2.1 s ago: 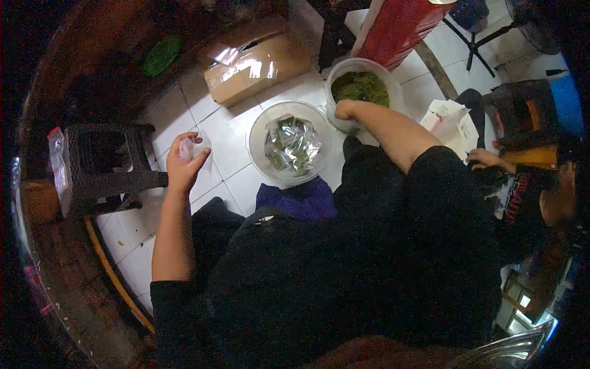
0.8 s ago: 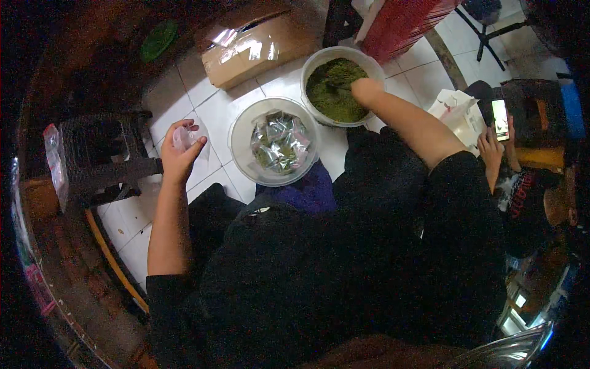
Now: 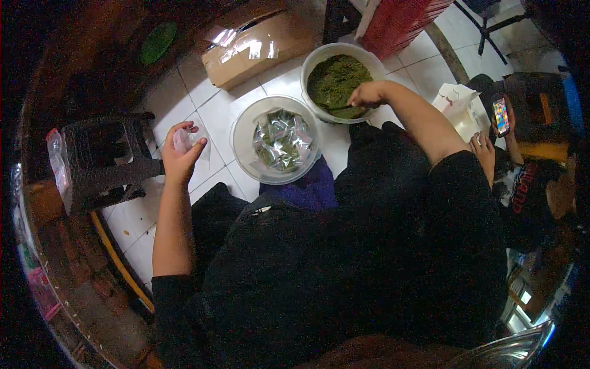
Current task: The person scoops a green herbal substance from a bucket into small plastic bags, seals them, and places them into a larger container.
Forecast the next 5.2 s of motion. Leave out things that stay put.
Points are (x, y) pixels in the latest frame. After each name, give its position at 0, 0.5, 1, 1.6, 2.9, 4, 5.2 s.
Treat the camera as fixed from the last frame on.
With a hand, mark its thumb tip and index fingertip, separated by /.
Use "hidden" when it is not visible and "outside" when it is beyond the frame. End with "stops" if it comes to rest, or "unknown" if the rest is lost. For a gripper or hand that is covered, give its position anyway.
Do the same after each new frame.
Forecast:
long black spoon: (350, 104) (344, 100) (353, 86) (296, 107) (243, 158) (239, 159) (336, 70)
bunch of empty small plastic bags: (182, 139) (180, 141) (190, 140) (222, 144) (231, 143) (218, 139) (210, 139)
small clear zip bag: (195, 142) (195, 145) (203, 139) (238, 141) (245, 140) (234, 138) (226, 140)
left hand: (205, 141)/(191, 125) (204, 141)/(190, 124) (212, 142)/(196, 122) (237, 150)/(223, 127) (248, 153)/(230, 123) (241, 145)/(226, 124) (235, 145)/(227, 127)
right hand: (357, 106)/(349, 107) (360, 100)/(355, 104) (367, 86)/(363, 90) (343, 90)/(338, 95) (273, 146)/(274, 139) (283, 142)/(281, 137) (362, 76)/(357, 71)

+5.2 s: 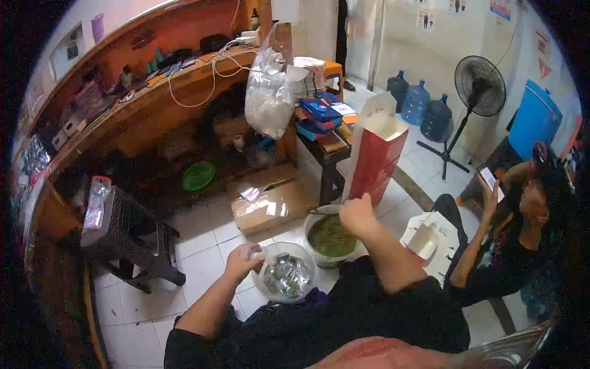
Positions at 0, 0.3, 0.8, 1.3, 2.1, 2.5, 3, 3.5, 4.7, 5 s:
long black spoon: (329, 214) (347, 228) (349, 244) stops
bunch of empty small plastic bags: (246, 253) (240, 243) (227, 234) (240, 248) (232, 246) (235, 250) (238, 256) (237, 255) (259, 245) (256, 246)
small clear zip bag: (257, 256) (257, 250) (250, 235) (262, 248) (265, 250) (266, 254) (266, 262) (266, 260) hidden hidden
left hand: (263, 260)/(258, 248) (257, 249)/(254, 239) (246, 235)/(236, 219) (258, 252)/(251, 238) (246, 245)/(245, 247) (253, 253)/(249, 253) (254, 258)/(250, 258) (254, 258)/(249, 257) (262, 247)/(269, 245) (267, 259)/(267, 253)
right hand: (344, 219)/(342, 217) (349, 220)/(351, 219) (254, 261)/(254, 232) (266, 262)/(262, 252) (271, 246)/(273, 245) (271, 252)/(273, 251) (268, 260)/(271, 257) (277, 257)/(279, 251) (262, 256)/(266, 249) (265, 248)/(264, 234)

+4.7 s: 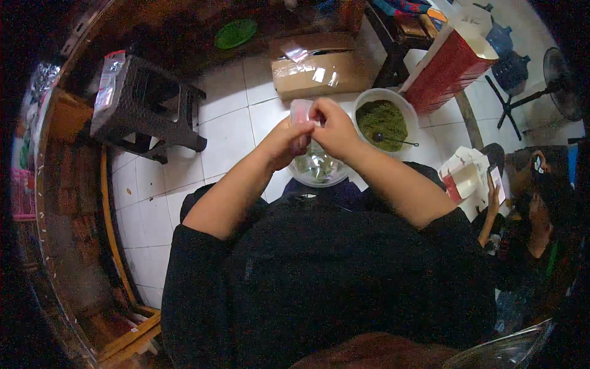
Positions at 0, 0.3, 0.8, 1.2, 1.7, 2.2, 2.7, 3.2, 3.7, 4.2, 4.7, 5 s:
bunch of empty small plastic bags: (301, 113) (297, 113) (301, 127) (308, 134) (307, 124) (304, 102) (299, 115) (294, 105) (284, 110) (283, 118) (271, 127) (276, 128)
small clear zip bag: hidden hidden (309, 123) (315, 129) (317, 108) (330, 113) (322, 128) (316, 127) (313, 117) (313, 120) (287, 140) (287, 137)
left hand: (305, 116)/(313, 115) (309, 133)/(309, 125) (314, 142)/(315, 138) (319, 148)/(321, 140) (323, 142)/(320, 140) (316, 112)/(319, 109) (312, 117)/(309, 124) (321, 122)/(305, 111) (301, 120)/(303, 121) (302, 128)/(300, 129) (290, 136)/(285, 134) (291, 132)/(283, 133)
right hand: (302, 127)/(308, 119) (309, 118)/(311, 100) (312, 124)/(318, 123) (312, 127)/(322, 125) (332, 104)/(332, 101) (335, 108)/(334, 114) (321, 116)/(320, 122) (317, 112)/(327, 118) (325, 108)/(334, 114) (327, 111)/(338, 110) (296, 134)/(294, 142) (304, 139)/(307, 138)

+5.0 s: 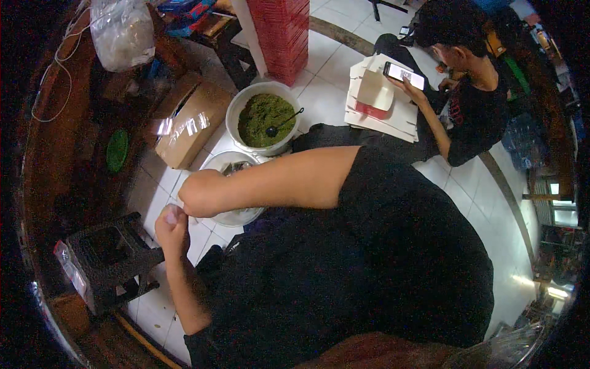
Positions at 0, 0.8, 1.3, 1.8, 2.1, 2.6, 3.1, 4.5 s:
long black spoon: (285, 122) (285, 122) (285, 122) (285, 122) (285, 122) (285, 122) (283, 124) (267, 132)
bunch of empty small plastic bags: (171, 217) (161, 214) (185, 214) (188, 213) (201, 212) (198, 210) (168, 213) (167, 213)
small clear zip bag: (183, 216) (175, 211) (195, 209) (200, 212) (212, 212) (210, 205) (179, 210) (179, 210)
left hand: (183, 209)/(180, 214) (167, 218)/(162, 205) (208, 223)/(184, 191) (204, 221)/(185, 197) (216, 222)/(199, 193) (213, 218)/(199, 200) (187, 214)/(173, 197) (187, 212)/(173, 198)
right hand: (193, 208)/(197, 202) (196, 215)/(192, 210) (203, 207)/(195, 203) (215, 217)/(200, 212) (221, 230)/(218, 215) (216, 210)/(209, 201) (292, 117)/(291, 113) (280, 127)/(277, 128)

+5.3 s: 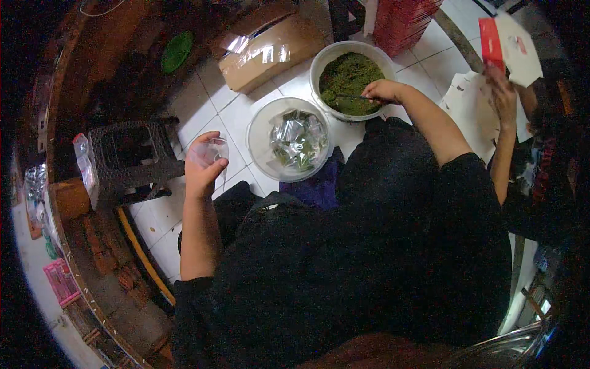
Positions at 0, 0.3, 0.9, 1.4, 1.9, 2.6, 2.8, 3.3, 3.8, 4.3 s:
long black spoon: (350, 97) (354, 80) (288, 109) (250, 129) (230, 130) (343, 50) (366, 69) (346, 83) (296, 120) hidden
bunch of empty small plastic bags: (204, 152) (216, 149) (233, 146) (224, 147) (214, 136) (170, 137) (153, 146) (150, 158) (177, 160) (179, 163)
small clear zip bag: (218, 152) (231, 146) (245, 145) (236, 146) (227, 129) (200, 136) (192, 141) (184, 141) (195, 127) (209, 157)
left hand: (228, 162)/(216, 134) (241, 155)/(224, 131) (247, 151)/(229, 131) (241, 147)/(223, 129) (235, 136)/(215, 116) (184, 132)/(184, 117) (160, 141)/(165, 122) (163, 154)/(157, 133) (199, 161)/(196, 144) (193, 156)/(197, 156)
right hand: (367, 97)/(362, 97) (377, 83)/(372, 84) (323, 94)/(318, 97) (276, 125)/(276, 121) (257, 141)/(258, 135) (364, 46)/(363, 44) (378, 55)/(379, 53) (210, 154)/(210, 127) (214, 153)/(218, 152) (213, 151)/(221, 145)

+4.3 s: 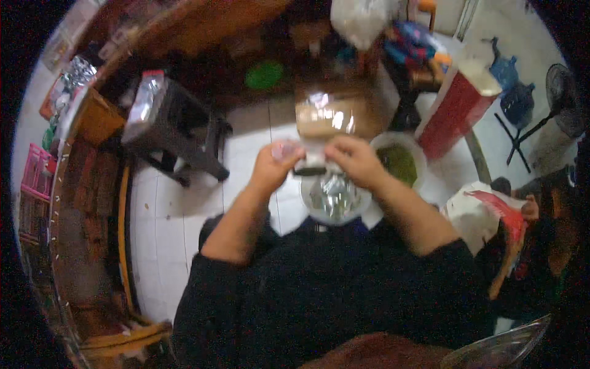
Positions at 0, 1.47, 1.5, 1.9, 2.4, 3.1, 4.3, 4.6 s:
bunch of empty small plastic bags: (283, 150) (286, 184) (288, 183) (303, 187) (312, 200) (318, 183) (307, 136) (304, 128)
small clear zip bag: (313, 160) (337, 203) (339, 201) (344, 209) (337, 215) (354, 193) hidden hidden
left hand: (301, 152)/(299, 155) (306, 187)/(301, 187) (309, 190)/(304, 188) (321, 198)/(313, 196) (328, 209)/(322, 204) (336, 193)/(328, 191) (311, 143)/(306, 138) (306, 129)/(306, 124)
right hand: (323, 156)/(324, 157) (353, 196)/(350, 191) (355, 195)/(351, 190) (351, 206)/(350, 200) (341, 212)/(340, 203) (374, 193)/(379, 185) (391, 160)/(387, 150) (390, 148)/(388, 142)

